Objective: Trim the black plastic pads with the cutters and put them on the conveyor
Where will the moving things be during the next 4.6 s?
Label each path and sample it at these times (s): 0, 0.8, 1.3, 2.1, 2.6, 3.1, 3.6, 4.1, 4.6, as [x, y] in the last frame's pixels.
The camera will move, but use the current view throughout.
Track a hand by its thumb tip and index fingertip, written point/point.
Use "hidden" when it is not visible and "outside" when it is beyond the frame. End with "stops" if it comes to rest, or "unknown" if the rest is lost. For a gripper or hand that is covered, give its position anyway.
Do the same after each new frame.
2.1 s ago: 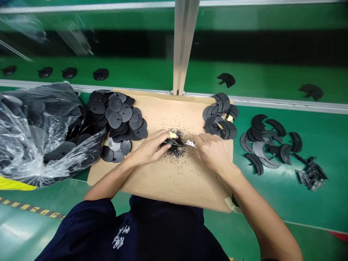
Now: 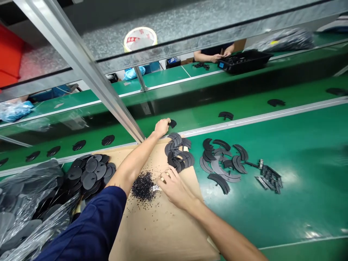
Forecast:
yellow-handled cutters: [158, 188] [152, 177] [153, 171] [153, 178] [153, 178] [153, 182] [151, 186] [149, 188] [148, 185]
black crescent plastic piece: [172, 123] [148, 177] [147, 176] [149, 181] [146, 182] [146, 186] [139, 187] stops
black plastic disc: hidden [94, 155] [89, 160] [138, 182] [134, 184] [135, 187] [129, 188] stops
left hand: [168, 125]/[172, 123] [98, 151]/[104, 150] [87, 159]/[92, 157] [139, 182]/[141, 168] [137, 183]/[141, 170] [139, 186]/[141, 171] [136, 186]/[138, 178] [136, 188]/[137, 181] [134, 189]/[136, 181]
right hand: [164, 181]/[157, 182] [140, 179]/[149, 181] [138, 174]/[147, 175] [138, 179]/[146, 180] [139, 181]/[146, 178] [141, 181]/[145, 180] [141, 186]/[141, 184] [140, 187]/[138, 187] [137, 190]/[137, 181]

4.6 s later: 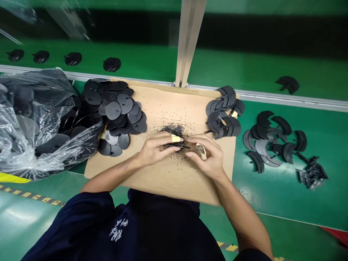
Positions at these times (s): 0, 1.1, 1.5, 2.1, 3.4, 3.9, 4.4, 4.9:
yellow-handled cutters: [201, 151] [191, 147] [194, 143] [208, 147] [191, 145] [202, 150] [206, 146] [195, 148]
black crescent plastic piece: [181, 146] [176, 146] [176, 141] [179, 143] [184, 152] [181, 148] [170, 116] [139, 69]
black plastic disc: [172, 145] [170, 146] [171, 141] [172, 142] [177, 151] [174, 148] [163, 117] [136, 70]
left hand: [180, 148]/[184, 140] [180, 150]/[183, 143] [179, 144]/[182, 137] [176, 142]/[182, 138] [179, 152]/[186, 148] [178, 150]/[182, 141] [166, 111]/[166, 112] [137, 54]/[139, 58]
right hand: [184, 151]/[186, 141] [195, 141]/[190, 142] [192, 142]/[187, 136] [197, 144]/[192, 142] [199, 139]/[192, 139] [193, 146]/[191, 144] [198, 143]/[198, 142] [197, 151]/[194, 145]

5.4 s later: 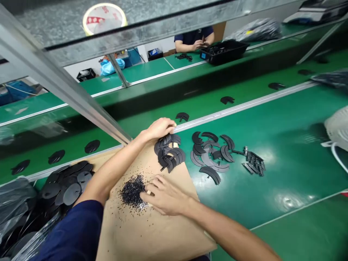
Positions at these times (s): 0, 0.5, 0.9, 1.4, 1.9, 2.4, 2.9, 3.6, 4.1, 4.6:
yellow-handled cutters: [145, 203] [148, 199] [152, 185] [140, 180] [146, 179] [145, 183] [141, 193] [138, 198] [139, 196] [140, 191]
black crescent plastic piece: [183, 117] [167, 119] [141, 183] [134, 182] [139, 184] [137, 185] [130, 192] [128, 200] [128, 198] [126, 197]
black plastic disc: hidden hidden hidden [68, 164] [122, 189] [124, 188] [119, 196] [116, 203] stops
left hand: [174, 128]/[175, 130] [162, 119]/[164, 119] [134, 188]/[137, 185] [68, 153]/[74, 150] [118, 188]/[125, 184] [125, 186]/[127, 177] [128, 195]/[127, 181] [124, 203]/[122, 188] [124, 202]/[125, 186] [127, 200]/[126, 190]
right hand: [151, 200]/[144, 195] [154, 190]/[145, 190] [142, 186]/[142, 181] [126, 181]/[140, 183] [130, 183]/[140, 181] [130, 186]/[138, 182] [134, 191]/[128, 192] [133, 197]/[125, 197] [129, 198]/[126, 198] [140, 186]/[133, 185]

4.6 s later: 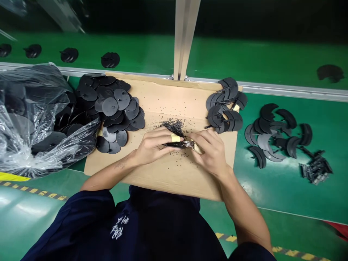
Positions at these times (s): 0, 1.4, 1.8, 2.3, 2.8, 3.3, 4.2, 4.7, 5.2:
yellow-handled cutters: [191, 145] [199, 149] [197, 150] [197, 145] [191, 145] [189, 146] [190, 147] [188, 147] [185, 148]
black crescent plastic piece: [177, 144] [184, 147] [181, 151] [189, 143] [185, 147] [186, 147] [183, 148] [169, 116] [142, 61]
black plastic disc: [171, 144] [177, 147] [175, 151] [180, 143] [178, 146] [180, 146] [175, 147] [160, 116] [139, 62]
left hand: [181, 149]/[185, 140] [174, 146]/[184, 144] [180, 143]/[181, 144] [177, 137]/[174, 130] [180, 147]/[182, 138] [179, 149]/[182, 141] [176, 142]/[178, 137] [163, 109]/[169, 112] [142, 66]/[141, 69]
right hand: [192, 140]/[185, 136] [182, 147]/[185, 147] [184, 146]/[184, 147] [186, 140]/[186, 140] [195, 139]/[186, 136] [192, 139]/[187, 135] [186, 142]/[183, 139] [192, 142]/[184, 139] [188, 146]/[184, 143]

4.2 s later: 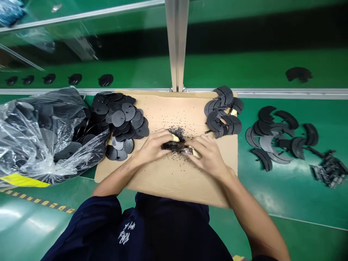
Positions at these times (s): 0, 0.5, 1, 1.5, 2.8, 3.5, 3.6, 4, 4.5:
yellow-handled cutters: [190, 151] [188, 151] [186, 153] [186, 154] [204, 145] stops
black crescent plastic piece: [177, 146] [165, 122] [144, 80] [133, 79] stops
black plastic disc: [170, 146] [158, 122] [141, 80] [130, 79] stops
black crescent plastic piece: [226, 93] [226, 93] [226, 93] [225, 98] [190, 145] stops
black plastic disc: hidden hidden hidden hidden [171, 129] [166, 131] [169, 135] [174, 137] [177, 139]
left hand: [177, 146]/[178, 142] [163, 118]/[169, 120] [145, 83]/[143, 85] [225, 97]/[228, 97] [169, 127]/[172, 110] [173, 133]/[167, 124] [176, 137]/[169, 122] [179, 142]/[178, 135] [180, 140]/[182, 126]
right hand: [187, 147]/[184, 144] [192, 146]/[184, 144] [189, 151]/[185, 148] [187, 151]/[185, 149] [187, 142]/[190, 142] [191, 138]/[190, 136] [191, 139]/[190, 137] stops

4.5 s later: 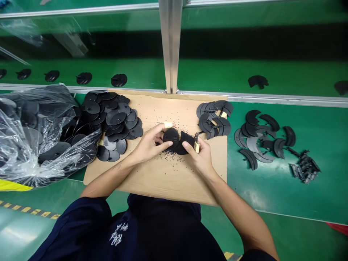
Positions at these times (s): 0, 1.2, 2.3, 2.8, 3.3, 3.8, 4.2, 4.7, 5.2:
yellow-handled cutters: [196, 144] [194, 147] [192, 152] [180, 146] [179, 147] [179, 148] [179, 145] [182, 149] [188, 144]
black crescent plastic piece: [185, 144] [181, 145] [176, 149] [167, 145] [166, 147] [167, 148] [167, 149] [169, 145] [172, 141]
black plastic disc: [171, 138] [173, 145] [165, 148] [159, 145] [158, 146] [159, 147] [160, 149] [162, 144] [162, 140]
left hand: [173, 140]/[176, 126] [174, 145]/[182, 139] [175, 156]/[180, 142] [168, 147]/[171, 141] [168, 149]/[171, 143] [169, 151]/[172, 144] [168, 151]/[173, 145] [167, 145]/[168, 139] [161, 140]/[166, 135]
right hand: [182, 140]/[183, 138] [179, 144]/[182, 142] [177, 148]/[178, 147] [178, 144]/[175, 141] [178, 145]/[174, 143] [182, 142]/[178, 144] [186, 143]/[180, 145] [176, 144]/[174, 144] [181, 147]/[182, 134]

